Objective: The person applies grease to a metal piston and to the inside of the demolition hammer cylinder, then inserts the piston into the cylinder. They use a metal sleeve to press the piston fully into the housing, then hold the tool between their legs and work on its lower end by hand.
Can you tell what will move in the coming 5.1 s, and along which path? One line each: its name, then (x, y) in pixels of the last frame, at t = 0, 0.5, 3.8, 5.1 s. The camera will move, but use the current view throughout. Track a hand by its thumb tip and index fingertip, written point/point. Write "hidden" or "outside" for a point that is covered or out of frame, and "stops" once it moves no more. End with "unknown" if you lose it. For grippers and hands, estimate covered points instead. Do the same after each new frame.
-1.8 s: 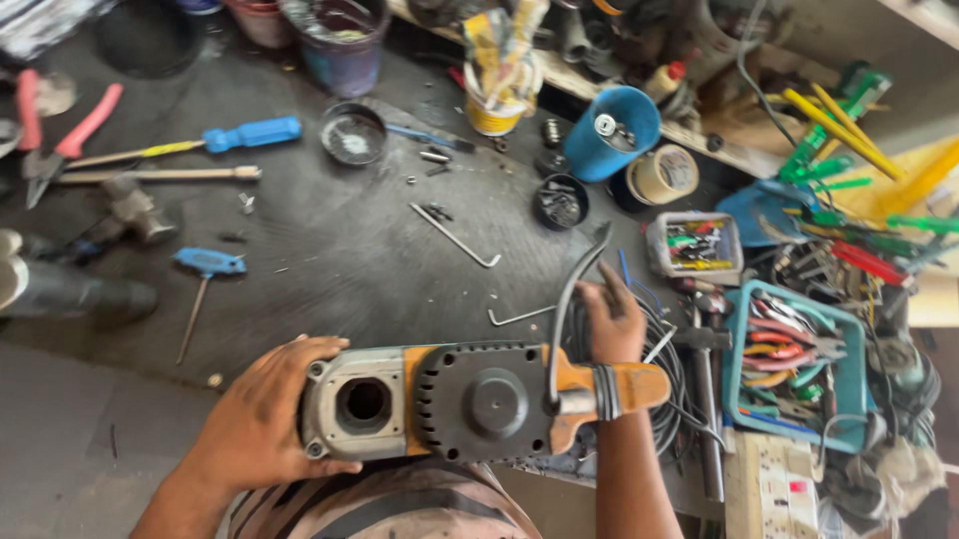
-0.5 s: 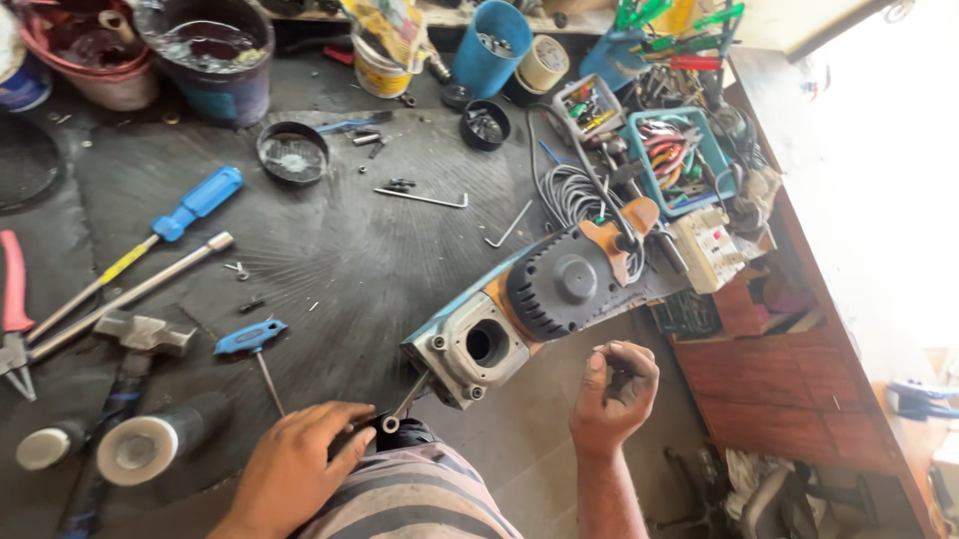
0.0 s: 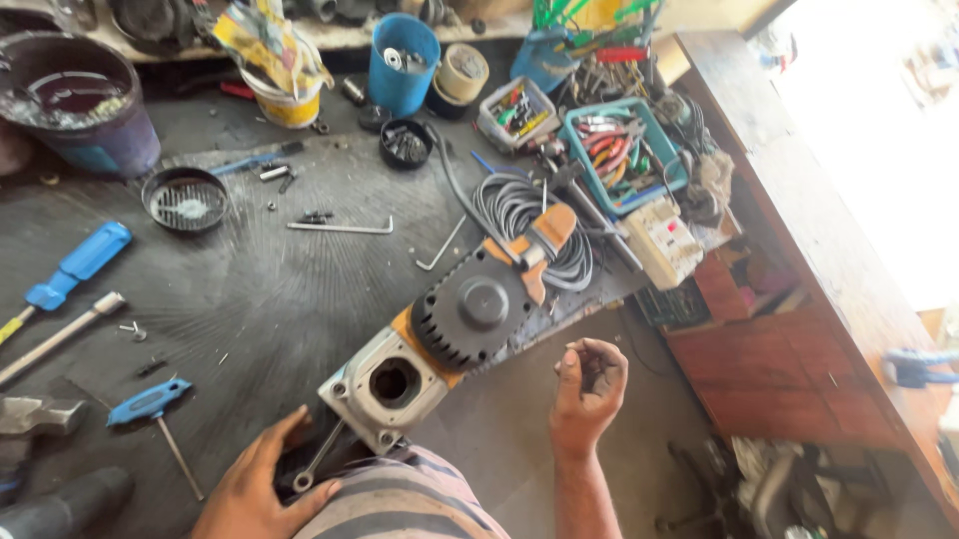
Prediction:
left hand: (332, 490)/(300, 407) (332, 458)/(293, 410) (306, 265)/(300, 244) outside
right hand: (571, 355)/(588, 344) (593, 249)/(599, 241) (437, 317)/(435, 286) outside

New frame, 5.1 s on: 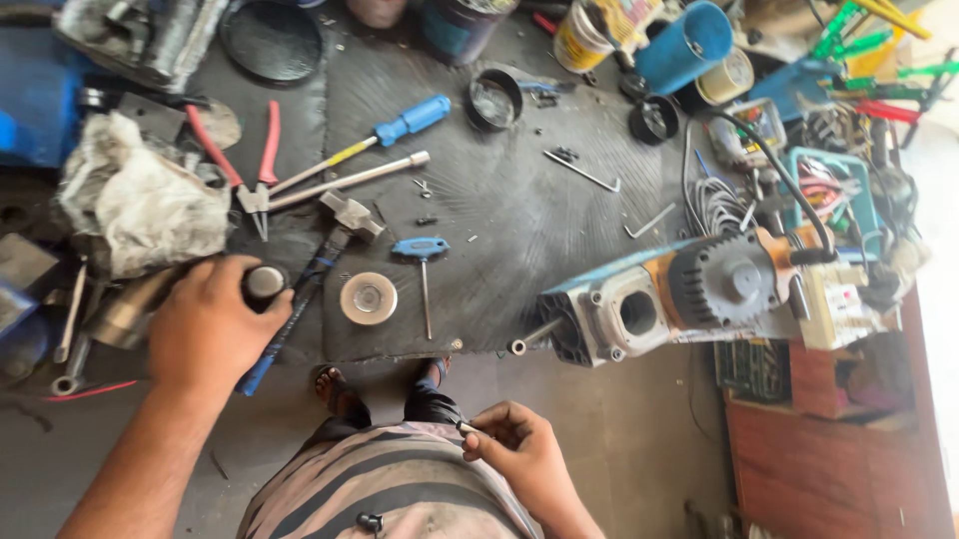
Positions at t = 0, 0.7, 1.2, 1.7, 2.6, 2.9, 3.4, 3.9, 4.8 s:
short grooved metal piston: (264, 286) (438, 407) (426, 400) (477, 404) (791, 360) (791, 332) (798, 320) stops
small steel piston pin: (468, 430) (503, 414) (486, 351) (470, 292) stops
left hand: (289, 293)/(253, 266) (426, 433)/(431, 386) (424, 422)/(418, 379) (468, 426)/(453, 356) (638, 62)/outside (623, 69)/(605, 19) (623, 29)/(626, 9) (611, 64)/(617, 26) (643, 67)/(671, 7)
right hand: (469, 438)/(472, 429) (513, 428)/(508, 403) (471, 292)/(465, 287) (492, 446)/(486, 374) (765, 364)/(802, 338) (768, 336)/(803, 310) (773, 321)/(806, 298) (769, 321)/(802, 299) (785, 338)/(796, 306)

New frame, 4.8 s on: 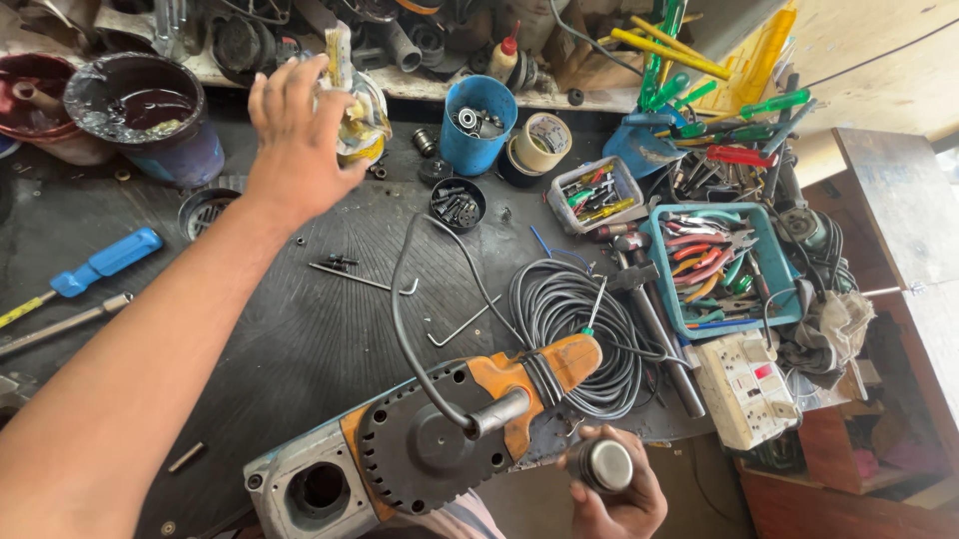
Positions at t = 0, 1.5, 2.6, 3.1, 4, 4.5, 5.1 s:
short grooved metal piston: (602, 464) outside outside outside outside outside outside
left hand: (362, 165)/(351, 101) outside outside outside outside outside outside
right hand: (577, 488)/(605, 433) outside outside outside outside outside outside

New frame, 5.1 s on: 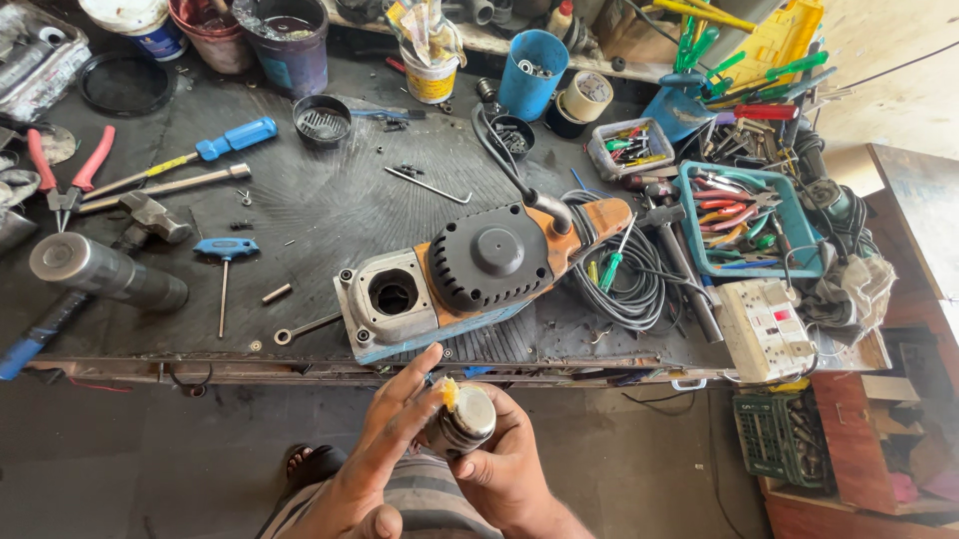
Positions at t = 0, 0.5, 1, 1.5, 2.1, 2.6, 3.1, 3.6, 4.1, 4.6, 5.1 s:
left hand: (383, 517)/(438, 388) (444, 532)/(447, 410) (297, 461)/(441, 390) (416, 501)/(462, 423) (425, 477)/(391, 357) (465, 461)/(341, 337) (379, 488)/(430, 376) (410, 487)/(444, 378) outside/(421, 411) (408, 537)/(421, 398) outside/(461, 427)
right hand: (469, 468)/(454, 390) (475, 471)/(486, 403) (472, 477)/(466, 405) (447, 466)/(491, 400) (452, 459)/(496, 400) (423, 458)/(500, 406) (472, 475)/(459, 408) (468, 467)/(469, 409) (463, 474)/(498, 417) (480, 477)/(494, 413) (468, 482)/(473, 423)

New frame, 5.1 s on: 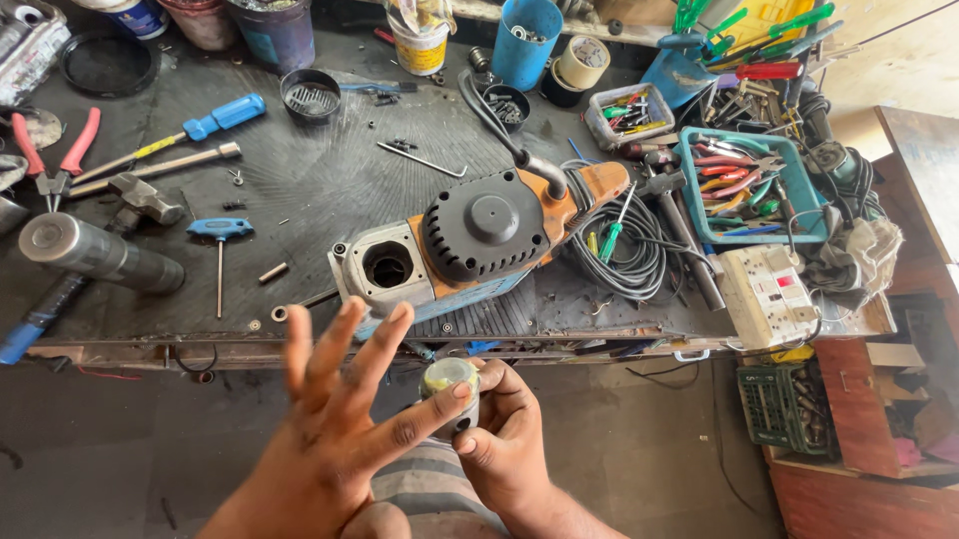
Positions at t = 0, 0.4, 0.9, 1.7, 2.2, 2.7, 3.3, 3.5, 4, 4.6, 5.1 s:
short grooved metal piston: (451, 395) (408, 437) (379, 403) (199, 418) (116, 521) outside outside (205, 532) (217, 461) (218, 456) (237, 430)
left hand: (406, 538)/(457, 389) (307, 490)/(403, 396) (342, 479)/(371, 387) (16, 528)/(136, 407) (12, 535)/(35, 452) outside outside outside/(133, 512) outside/(155, 426) outside/(203, 406) outside/(209, 374)
right hand: (467, 445)/(472, 390) (435, 472)/(430, 399) (386, 444)/(404, 380) (206, 450)/(245, 401) outside/(171, 493) outside outside outside/(225, 476) (194, 521)/(259, 447) (200, 507)/(265, 442) (213, 468)/(267, 444)

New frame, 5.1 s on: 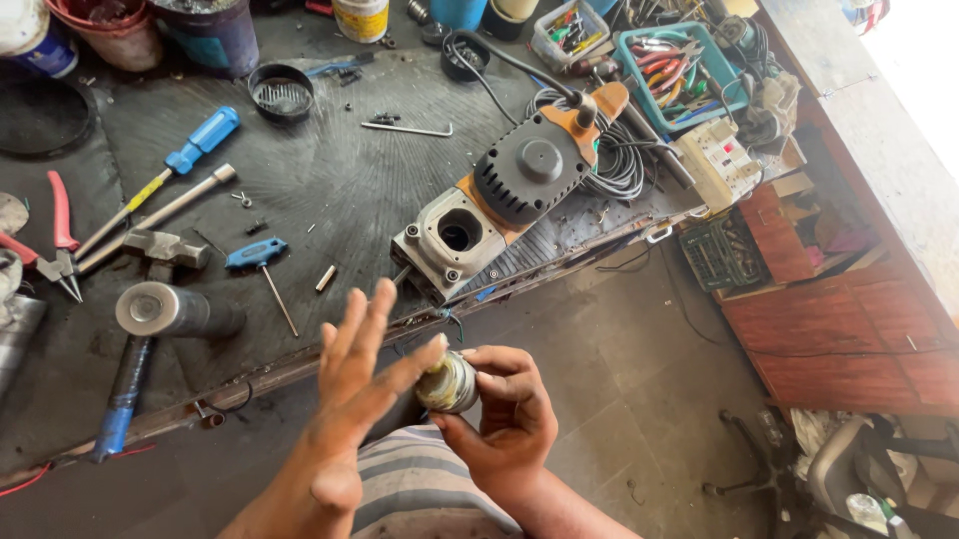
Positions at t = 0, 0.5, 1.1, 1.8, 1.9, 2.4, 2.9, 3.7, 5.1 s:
short grooved metal piston: (447, 383) (451, 375) (478, 368) (515, 366) (515, 367) (538, 381) (515, 349) (544, 354) (574, 269)
left hand: (324, 497)/(438, 339) (360, 507)/(455, 382) (430, 467)/(467, 367) (479, 436)/(537, 345) (519, 441)/(551, 357) (505, 443)/(525, 359) (510, 414)/(495, 363) (537, 422)/(538, 328) (602, 345)/(578, 263)
right hand: (438, 418)/(482, 381) (449, 412)/(486, 370) (499, 406)/(501, 352) (563, 375)/(514, 343) (561, 373)/(512, 349) (556, 404)/(542, 355) (526, 367)/(550, 364) (538, 373)/(579, 342) (590, 293)/(594, 261)

